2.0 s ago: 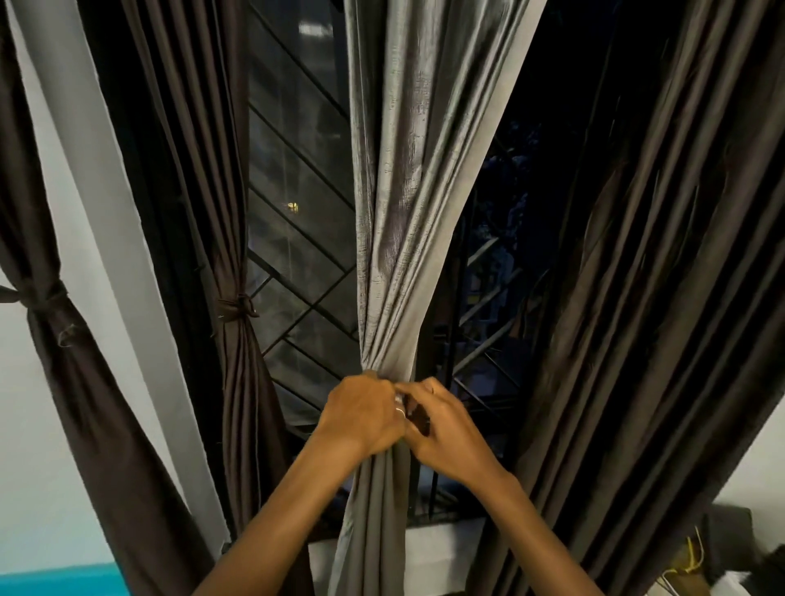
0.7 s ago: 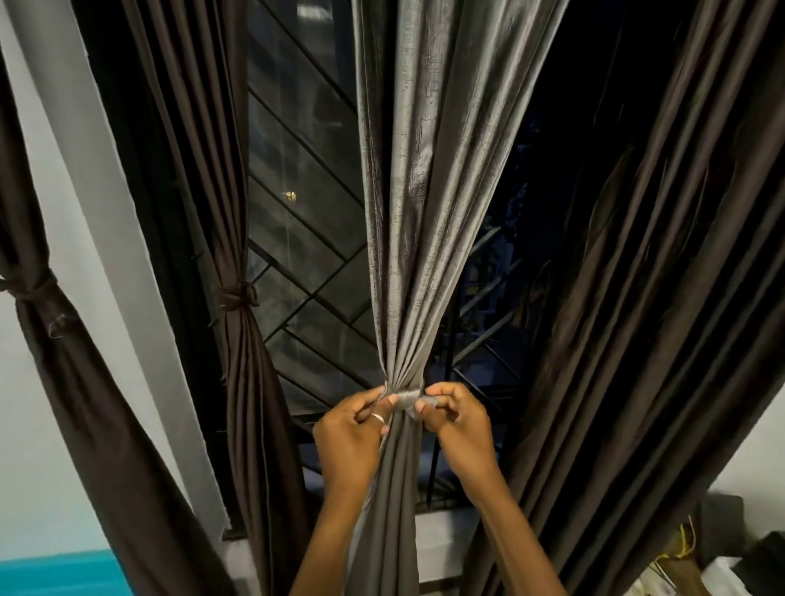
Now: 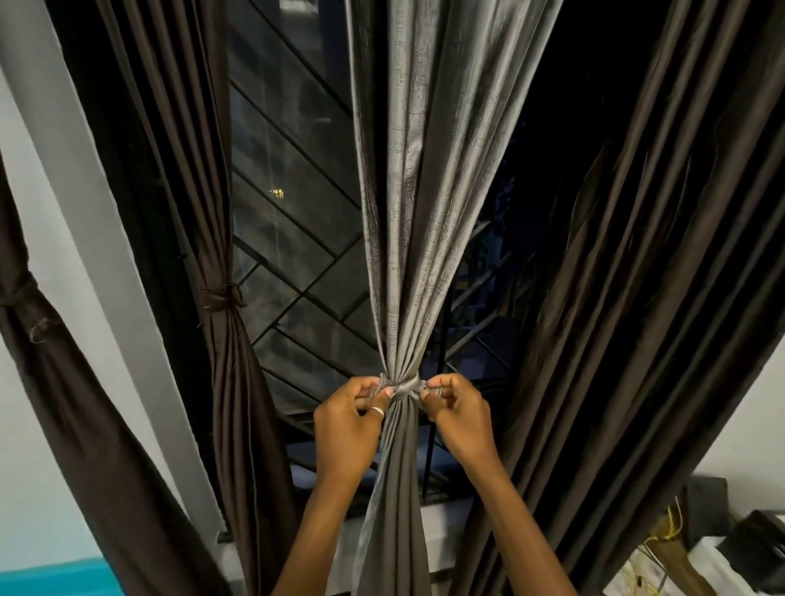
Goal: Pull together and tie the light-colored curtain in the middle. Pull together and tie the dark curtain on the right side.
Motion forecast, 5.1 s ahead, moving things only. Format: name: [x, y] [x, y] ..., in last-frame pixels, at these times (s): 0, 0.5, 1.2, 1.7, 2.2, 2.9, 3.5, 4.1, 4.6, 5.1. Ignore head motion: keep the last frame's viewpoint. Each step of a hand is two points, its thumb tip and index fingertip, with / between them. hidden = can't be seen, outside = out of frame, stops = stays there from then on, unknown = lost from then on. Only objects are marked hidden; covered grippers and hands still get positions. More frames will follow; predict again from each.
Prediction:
light grey curtain: [407, 295] [420, 298] [423, 280] stops
dark brown curtain: [595, 307] [595, 307] [595, 307] [601, 299] [581, 285] [585, 270] [588, 268] [628, 269] [625, 285] [619, 305]
left hand: [386, 392]/[387, 382] [409, 396]/[407, 386] [497, 376]/[498, 372] [504, 375]/[507, 370] [522, 305]/[506, 319] [496, 313]/[497, 344] [519, 314]/[516, 335] [571, 326]/[569, 354] [557, 312]/[562, 344] [536, 306]/[539, 342]
right hand: [423, 393]/[426, 388] [423, 390]/[420, 373] [545, 359]/[547, 353] [541, 332]/[544, 332] [506, 346]/[503, 351] [568, 306]/[600, 296] [588, 329]/[590, 335] [554, 344]/[551, 352] [554, 346]/[550, 348] [637, 305]/[641, 305]

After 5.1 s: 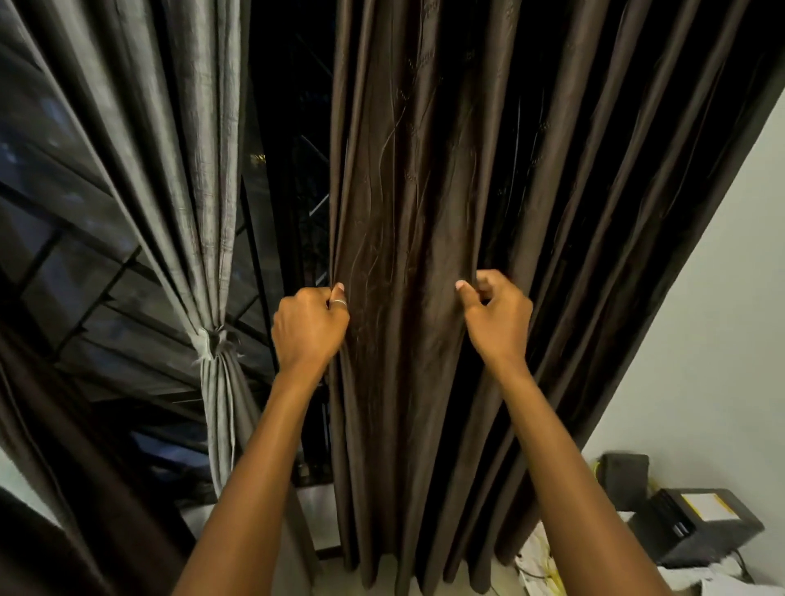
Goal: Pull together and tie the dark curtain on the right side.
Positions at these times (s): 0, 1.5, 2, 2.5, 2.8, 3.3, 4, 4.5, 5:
dark brown curtain: [423, 283] [469, 278] [471, 270] [442, 272] [418, 273] [401, 290] [426, 283] [412, 278] [414, 268]
left hand: [338, 282]/[329, 325] [423, 290]/[420, 323] [397, 286]/[390, 330] [358, 290]/[345, 336] [387, 298]/[375, 344] [334, 297]/[322, 343] [399, 312]/[396, 366] [394, 312]/[397, 331] [391, 327]/[409, 324]
right hand: [463, 282]/[470, 282] [430, 326]/[429, 343] [515, 282]/[554, 265] [513, 305]/[514, 308] [417, 321]/[417, 324] [504, 332]/[506, 333] [401, 356]/[399, 358] [404, 360]/[394, 349] [422, 305]/[405, 282]

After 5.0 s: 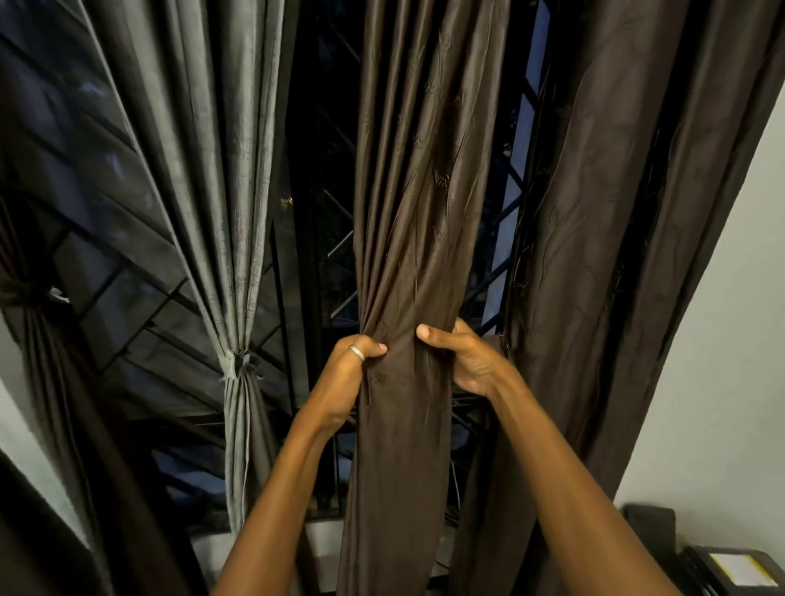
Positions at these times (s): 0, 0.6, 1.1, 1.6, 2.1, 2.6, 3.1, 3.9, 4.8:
dark brown curtain: [407, 301] [404, 298] [399, 296] [419, 299] [415, 297] [413, 297] [406, 293] [409, 290] [419, 283]
left hand: [386, 349]/[402, 348] [373, 347]/[398, 337] [379, 334]/[361, 324] [417, 366]/[412, 317] [407, 328]/[384, 293] [410, 325]/[406, 308] [400, 321]/[400, 294] [405, 321]/[405, 279] [408, 314]/[407, 301]
right hand: [413, 331]/[404, 314] [404, 329]/[396, 314] [409, 317]/[412, 308] [418, 333]/[417, 337] [413, 313]/[404, 315] [428, 306]/[428, 309] [405, 299]/[410, 286] [415, 306]/[409, 290] [448, 300]/[445, 290]

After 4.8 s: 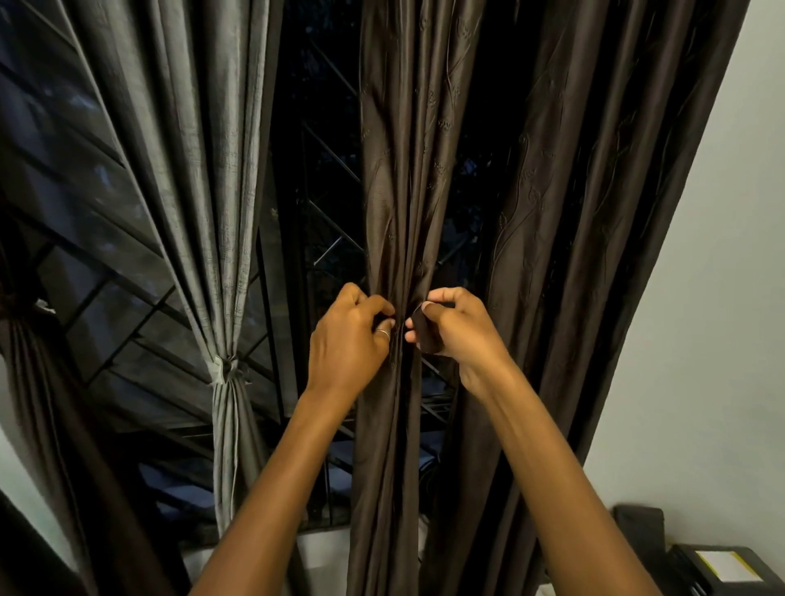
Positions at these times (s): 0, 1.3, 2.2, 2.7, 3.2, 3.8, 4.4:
left hand: [389, 319]/[388, 307] [388, 296]/[393, 320] [382, 303]/[396, 291] [376, 328]/[383, 306] [389, 323]/[391, 328] [390, 327]/[396, 320] [395, 313]/[388, 312]
right hand: [427, 305]/[425, 296] [377, 340]/[386, 335] [401, 313]/[396, 303] [396, 297]/[391, 299] [407, 295]/[413, 293] [411, 302]/[408, 287] [387, 349]/[405, 324]

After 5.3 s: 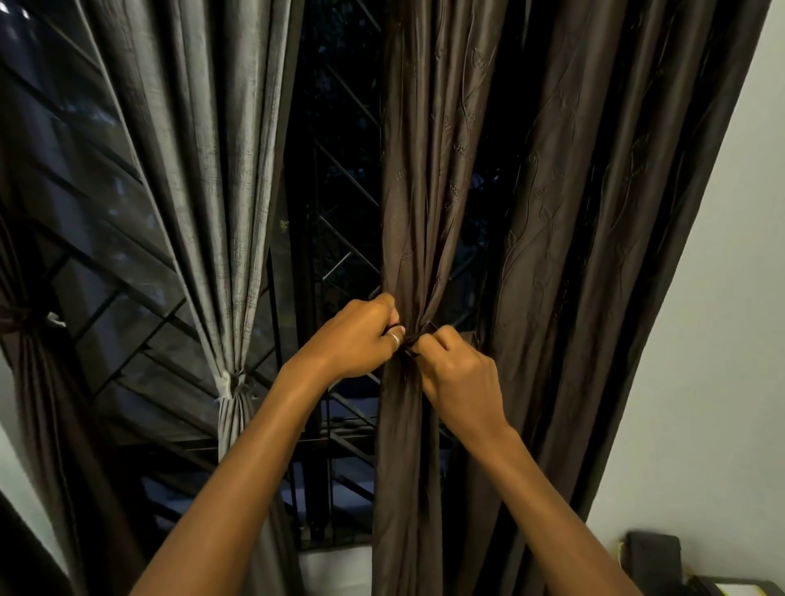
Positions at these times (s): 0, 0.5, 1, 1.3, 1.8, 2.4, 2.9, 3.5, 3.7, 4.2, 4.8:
dark brown curtain: [570, 307] [570, 307] [570, 307] [570, 307] [570, 307] [570, 307] [605, 311] [595, 294] [601, 287] [595, 283] [557, 293]
left hand: [401, 329]/[392, 331] [397, 334]/[389, 341] [387, 326]/[377, 335] [394, 326]/[383, 324] [410, 343]/[394, 335] [473, 350]/[458, 333] [545, 341]/[520, 329] [546, 314]/[490, 303] [558, 314]/[503, 302] [498, 303]/[500, 328] [439, 293]/[444, 322]
right hand: [422, 350]/[422, 353] [421, 346]/[430, 349] [446, 338]/[460, 345] [430, 347]/[441, 346] [446, 353]/[453, 339] [525, 336]/[564, 319] [543, 348]/[549, 338] [523, 340]/[542, 320] [535, 335]/[536, 337] [560, 325]/[571, 313] [607, 319]/[616, 341]

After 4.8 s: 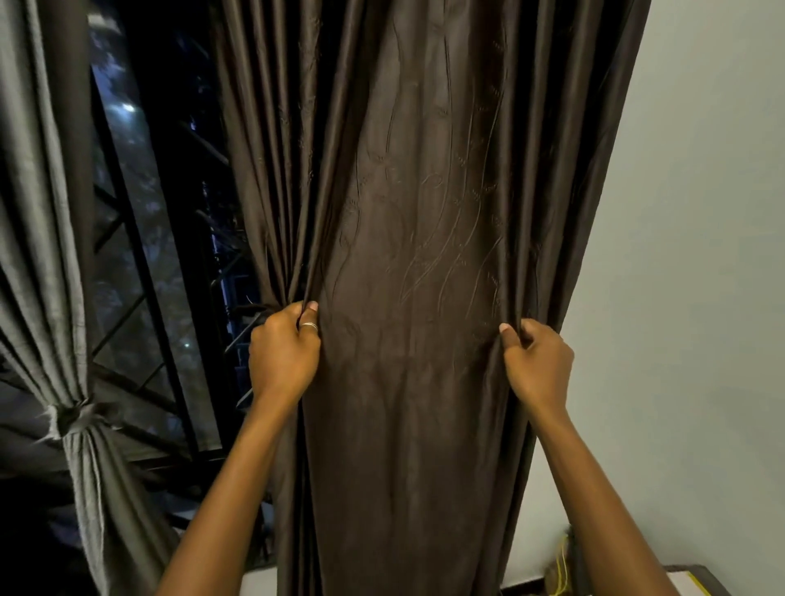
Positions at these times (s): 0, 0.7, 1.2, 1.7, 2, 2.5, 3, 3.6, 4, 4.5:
dark brown curtain: [429, 301] [474, 310] [475, 311] [470, 306] [454, 306] [474, 310] [491, 310] [481, 301] [466, 299] [458, 305]
left hand: [310, 302]/[310, 338] [399, 326]/[400, 360] [404, 317]/[396, 355] [392, 315]/[385, 356] [369, 309]/[355, 350] [403, 318]/[386, 359] [444, 317]/[412, 360] [389, 314]/[382, 350] [366, 306]/[355, 343] [422, 320]/[412, 356]
right hand: [508, 324]/[514, 350] [406, 359]/[398, 359] [392, 367]/[394, 364] [490, 325]/[534, 308] [511, 327]/[517, 339] [458, 349]/[453, 354] [415, 356]/[414, 361] [528, 317]/[591, 309] [572, 327]/[572, 353] [462, 355]/[453, 353]

